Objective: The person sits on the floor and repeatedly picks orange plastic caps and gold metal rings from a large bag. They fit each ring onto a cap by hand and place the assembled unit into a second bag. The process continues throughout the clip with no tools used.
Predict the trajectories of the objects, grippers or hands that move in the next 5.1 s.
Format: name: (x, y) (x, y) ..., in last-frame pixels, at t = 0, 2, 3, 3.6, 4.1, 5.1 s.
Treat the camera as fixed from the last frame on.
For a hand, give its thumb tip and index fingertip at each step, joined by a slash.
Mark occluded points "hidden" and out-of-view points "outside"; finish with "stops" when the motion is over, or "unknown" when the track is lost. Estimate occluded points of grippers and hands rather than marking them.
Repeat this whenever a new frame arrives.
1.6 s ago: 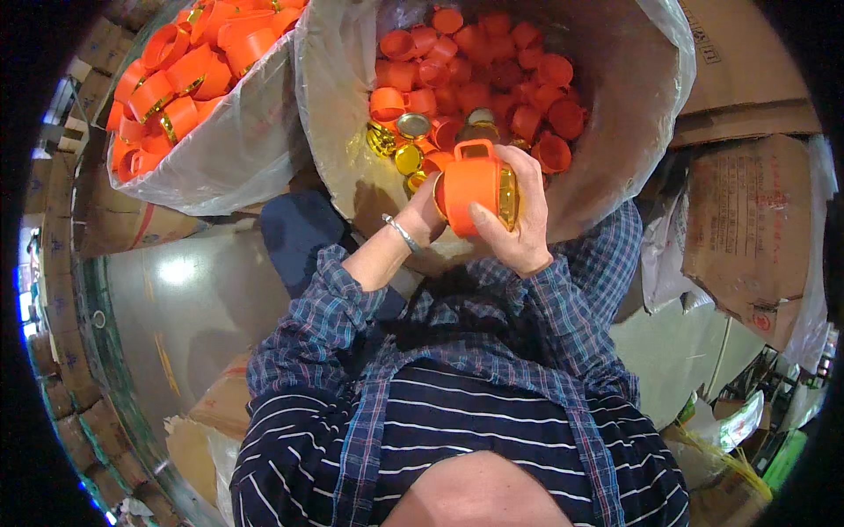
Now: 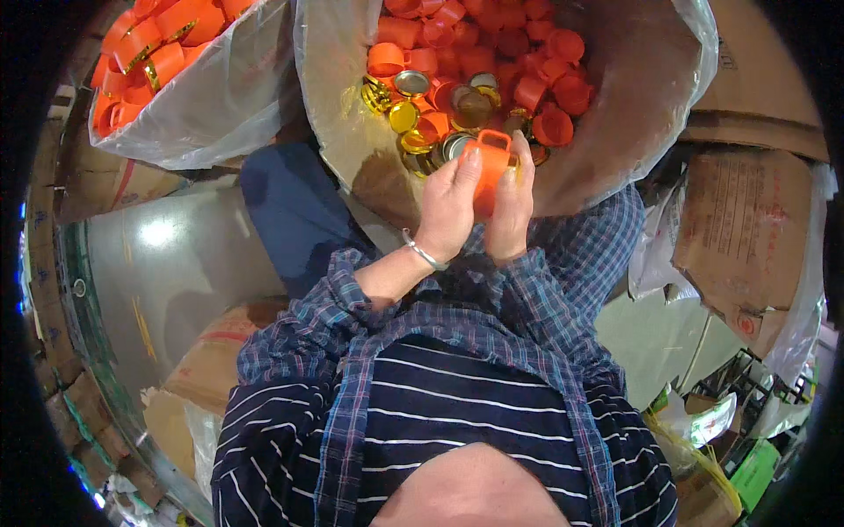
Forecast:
orange plastic cup with handle: hidden hidden (478, 156) (452, 172) (449, 182) (440, 162)
gold metal ring cap: hidden hidden hidden hidden (521, 150) (497, 165)
right hand: (506, 169)/(512, 138) (444, 142)/(451, 133) (500, 161)/(506, 162) (478, 150)/(476, 151) (521, 159)/(519, 160) (509, 164)/(518, 165)

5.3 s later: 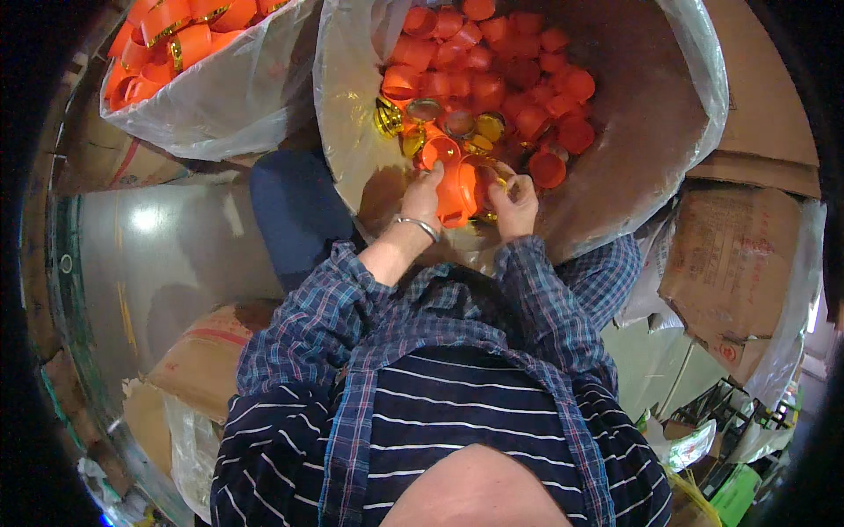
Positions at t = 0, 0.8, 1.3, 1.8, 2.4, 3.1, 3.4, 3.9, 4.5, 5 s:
orange plastic cup with handle: (456, 194) (452, 212) (457, 216) (456, 221) (462, 213) (474, 210) (482, 208) (474, 204) (477, 209) (474, 212)
gold metal ring cap: (489, 175) (479, 199) (491, 187) (478, 211) (485, 201) (493, 231) (509, 218) (505, 221) (501, 224) (490, 235)
left hand: (435, 159)/(449, 165) (460, 183)/(464, 177) (468, 194)/(472, 187) (451, 178)/(470, 179) (466, 190)/(477, 198) (495, 249)/(470, 194) (483, 206)/(488, 192) (482, 211)/(481, 217) (473, 189)/(477, 183) (495, 258)/(472, 193)
right hand: (494, 186)/(508, 189) (465, 202)/(484, 173) (494, 188)/(493, 171) (465, 221)/(477, 181) (482, 201)/(484, 184) (515, 184)/(484, 181) (528, 173)/(489, 171) (512, 182)/(489, 180) (504, 176)/(480, 175) (507, 182)/(484, 178)

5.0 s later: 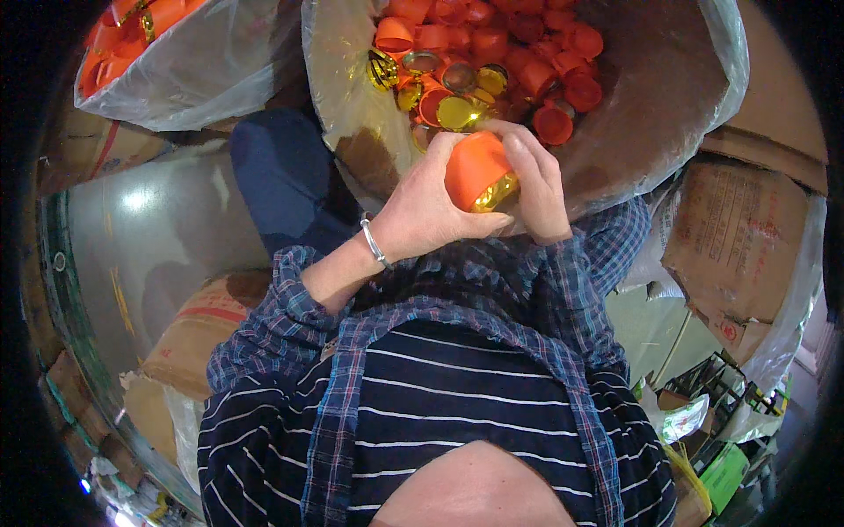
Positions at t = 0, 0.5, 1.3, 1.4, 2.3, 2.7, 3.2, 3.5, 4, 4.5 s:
orange plastic cup with handle: (477, 169) (496, 169) (406, 113) (431, 111) (428, 140) (445, 162) (427, 149) (439, 132) (435, 131) (469, 151)
gold metal ring cap: (496, 194) (529, 190) hidden hidden hidden hidden hidden hidden hidden hidden
gold metal ring cap: hidden hidden hidden hidden (450, 137) (460, 156) (453, 146) (468, 136) hidden hidden
gold metal ring cap: hidden hidden hidden hidden (490, 164) (471, 145) (518, 148) (527, 120) hidden hidden
gold metal ring cap: hidden hidden hidden hidden (554, 112) (554, 112) (554, 112) (554, 112) (551, 123) (547, 138)
left hand: (501, 220)/(475, 147) (510, 213)/(497, 158) (444, 114)/(419, 98) (446, 120)/(425, 95) (413, 112)/(421, 110) (424, 127)/(442, 121) (410, 117)/(423, 111) (455, 119)/(445, 109) (450, 138)/(433, 117) (431, 109)/(457, 112)
right hand: (516, 137)/(488, 131) (543, 134)/(499, 132) (537, 112)/(554, 106) (553, 125)/(567, 121) (481, 147)/(484, 132) (453, 161)/(469, 111) (524, 126)/(515, 122) (529, 128)/(535, 129) (565, 110)/(573, 111) (545, 130)/(541, 111)

